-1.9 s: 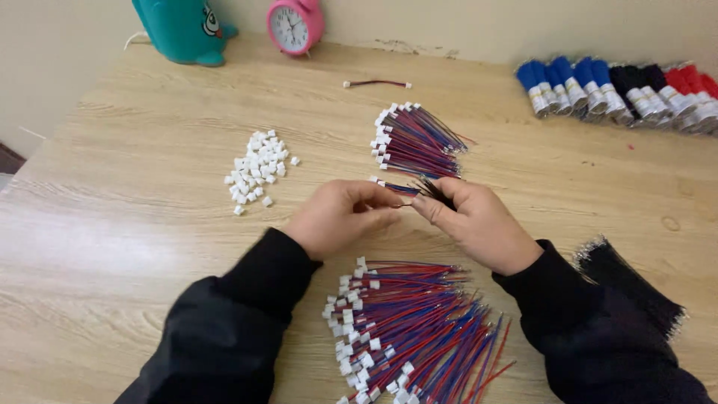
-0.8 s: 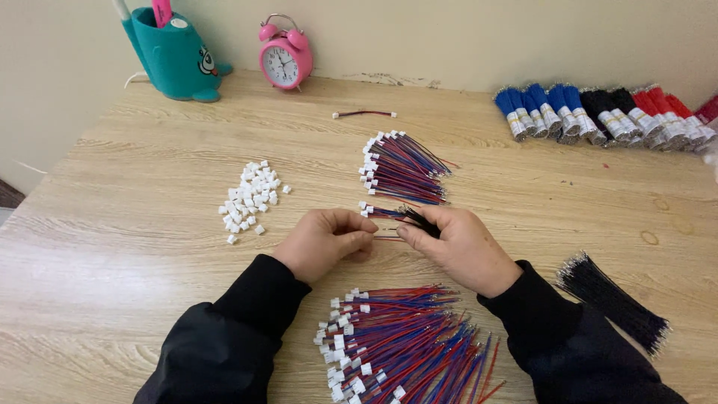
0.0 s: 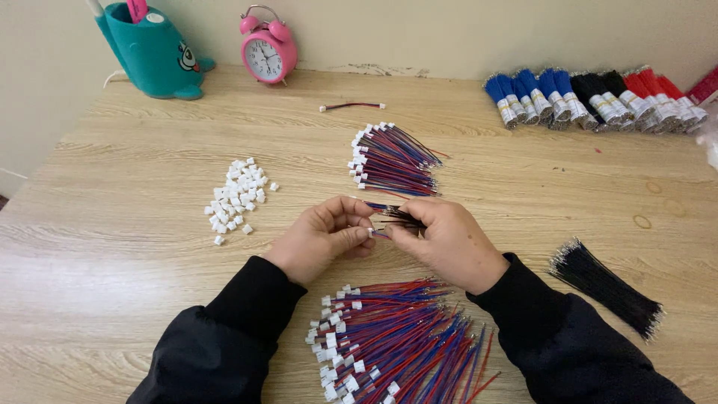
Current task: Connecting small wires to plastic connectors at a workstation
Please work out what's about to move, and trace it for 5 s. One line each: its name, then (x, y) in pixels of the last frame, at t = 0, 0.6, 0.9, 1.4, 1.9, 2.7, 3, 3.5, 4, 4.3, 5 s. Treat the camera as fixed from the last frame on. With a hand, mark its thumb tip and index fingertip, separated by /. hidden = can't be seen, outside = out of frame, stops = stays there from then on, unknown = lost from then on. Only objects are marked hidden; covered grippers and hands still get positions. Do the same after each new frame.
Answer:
small bunch of black wires: (409, 222) (408, 224) (406, 216) (381, 275) (409, 239) (402, 220) (415, 213) (411, 216) stops
red and blue wires with white connector: (389, 236) (392, 232) (393, 228) (398, 217) (396, 209) hidden hidden hidden hidden hidden hidden
red and blue wires with white connector: hidden hidden hidden (374, 290) (381, 250) (409, 252) (398, 235) (391, 233) stops
left hand: (367, 232)/(370, 214) (372, 231)/(371, 214) (374, 226)/(372, 208) (362, 217)/(365, 197) (347, 194)/(368, 212) (381, 226)/(381, 219) (378, 220)/(383, 215) (371, 215)/(373, 211) stops
right hand: (390, 230)/(393, 227) (390, 229)/(391, 230) (390, 216)/(382, 216) (376, 297)/(384, 285) (397, 258)/(411, 253) (385, 221)/(382, 230) (391, 220)/(386, 220) (386, 220)/(380, 221) (394, 221)/(394, 224) (395, 221)/(399, 225) (392, 223)/(401, 224)

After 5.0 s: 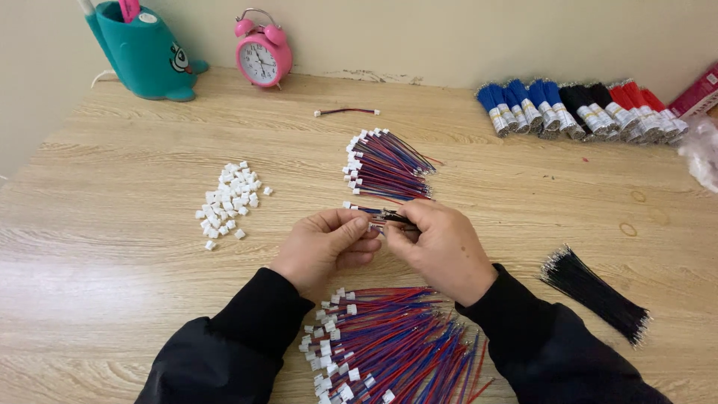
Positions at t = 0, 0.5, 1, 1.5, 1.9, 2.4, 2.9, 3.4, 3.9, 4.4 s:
small bunch of black wires: (403, 221) (401, 222) (400, 221) (419, 196) (374, 273) (398, 245) (402, 236) (396, 230) (410, 220) (408, 220)
red and blue wires with white connector: (385, 233) (383, 234) (383, 233) (398, 226) (394, 223) (391, 217) hidden hidden hidden hidden
red and blue wires with white connector: hidden hidden hidden hidden (371, 295) (388, 259) (389, 249) (399, 262) (401, 250) (401, 250)
left hand: (365, 220)/(370, 220) (370, 223)/(374, 222) (371, 222)/(375, 224) (358, 212)/(359, 210) (356, 215)/(358, 199) (372, 241)/(380, 239) (370, 241)/(372, 234) (369, 234)/(370, 230) (363, 223)/(371, 223) (362, 222)/(371, 223)
right hand: (386, 229)/(395, 231) (387, 230)/(391, 232) (384, 227)/(387, 228) (411, 200)/(404, 196) (373, 292)/(385, 284) (393, 257)/(391, 254) (381, 246)/(383, 252) (389, 233)/(385, 244) (388, 228)/(384, 227) (386, 231)/(386, 229)

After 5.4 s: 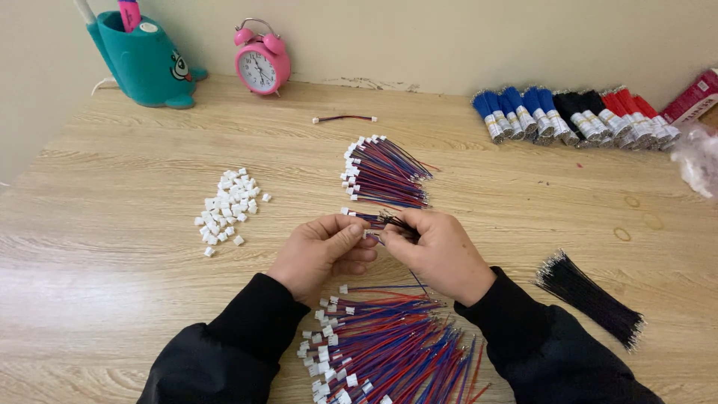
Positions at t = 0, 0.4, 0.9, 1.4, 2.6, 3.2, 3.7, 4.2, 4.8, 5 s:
small bunch of black wires: (404, 228) (394, 230) (395, 221) (373, 270) (411, 238) (396, 234) (399, 235) (406, 226) stops
red and blue wires with white connector: (398, 256) (394, 254) (393, 242) (387, 231) (383, 234) hidden hidden hidden hidden hidden
red and blue wires with white connector: hidden hidden hidden hidden (409, 293) (390, 251) (389, 249) (386, 242) stops
left hand: (360, 225)/(369, 227) (365, 229)/(369, 229) (363, 223)/(362, 218) (355, 226)/(359, 210) (382, 289)/(390, 283) (370, 242)/(373, 231) (369, 236)/(372, 236) (366, 235)/(372, 232) stops
right hand: (379, 235)/(377, 236) (379, 237)/(382, 239) (387, 223)/(382, 219) (372, 283)/(387, 278) (398, 246)/(395, 239) (383, 235)/(380, 250) (382, 236)/(380, 249) (386, 232)/(383, 233) (386, 230)/(387, 226) (387, 235)/(389, 232)

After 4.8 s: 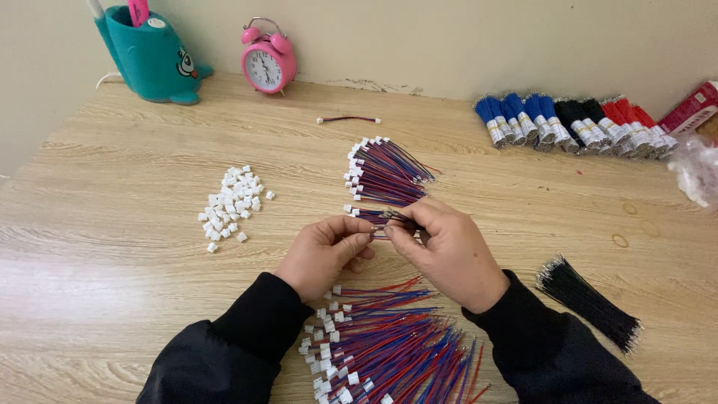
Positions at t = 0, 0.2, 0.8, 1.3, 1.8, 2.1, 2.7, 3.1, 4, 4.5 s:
small bunch of black wires: (408, 223) (405, 226) (407, 228) (401, 231) (380, 265) (374, 274) (399, 229) (397, 232) (408, 227) (406, 230)
red and blue wires with white connector: (388, 238) (387, 237) (389, 239) (387, 240) (394, 224) (394, 226) hidden hidden hidden hidden
red and blue wires with white connector: hidden hidden hidden hidden hidden (369, 290) (391, 249) (389, 251) (387, 239) (387, 241)
left hand: (366, 238)/(371, 230) (365, 237)/(372, 229) (368, 239)/(374, 231) (372, 241)/(376, 230) (363, 231)/(367, 210) (357, 227)/(362, 209) (364, 234)/(367, 233) (372, 237)/(373, 234) (363, 228)/(373, 228) (365, 229)/(373, 227)
right hand: (390, 229)/(390, 226) (390, 234)/(392, 231) (392, 238)/(392, 235) (385, 237)/(385, 238) (376, 270)/(377, 272) (373, 292)/(382, 283) (394, 235)/(388, 235) (393, 234)/(383, 237) (387, 236)/(387, 234) (385, 238)/(389, 240)

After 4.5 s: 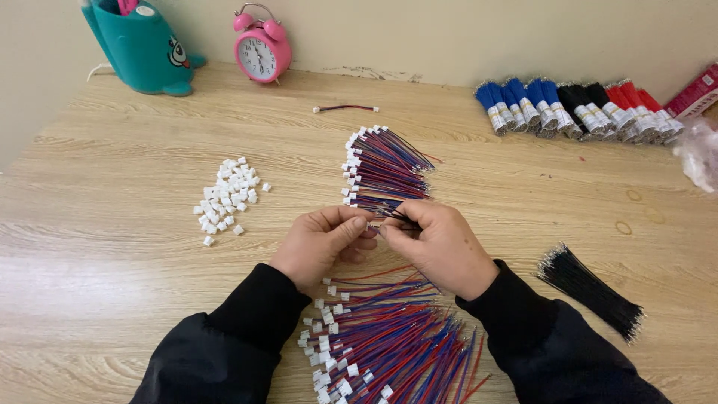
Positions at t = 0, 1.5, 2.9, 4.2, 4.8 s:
small bunch of black wires: (405, 220) (382, 251) (406, 216) stops
red and blue wires with white connector: hidden (371, 263) (385, 231) stops
left hand: (364, 220)/(372, 218) (351, 206)/(364, 206) (361, 219)/(368, 220) stops
right hand: (384, 229)/(388, 231) (383, 264)/(393, 257) (388, 226)/(384, 223) stops

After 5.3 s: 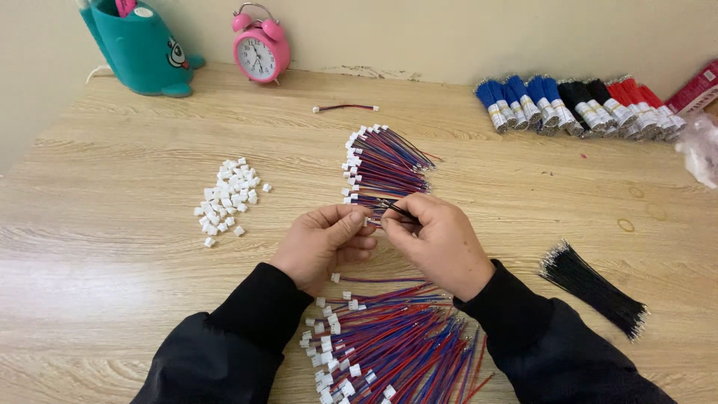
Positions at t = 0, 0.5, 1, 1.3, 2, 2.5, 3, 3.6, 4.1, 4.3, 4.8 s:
small bunch of black wires: (404, 213) (404, 214) (403, 215) (402, 215) (399, 215) (399, 217) (394, 217) (412, 193) (393, 224) (399, 218) (400, 227)
red and blue wires with white connector: (383, 281) (383, 281) (383, 281) (383, 281) (383, 281) (383, 281) (383, 281) (383, 281) (387, 283) (391, 284) (385, 241)
left hand: (361, 214)/(369, 216) (360, 213)/(370, 214) (363, 215)/(370, 217) (361, 215)/(369, 216) (359, 215)/(367, 216) (360, 216)/(367, 215) (368, 220)/(372, 220) (366, 214)/(364, 209) (346, 289)/(347, 269) (348, 272)/(349, 265) (368, 229)/(368, 222)
right hand: (385, 222)/(387, 220) (385, 223)/(385, 223) (385, 223)/(388, 221) (383, 224)/(386, 223) (385, 222)/(386, 222) (383, 219)/(386, 222) (383, 220)/(392, 232) (399, 192)/(390, 196) (387, 226)/(384, 225) (390, 222)/(387, 220) (384, 233)/(382, 230)

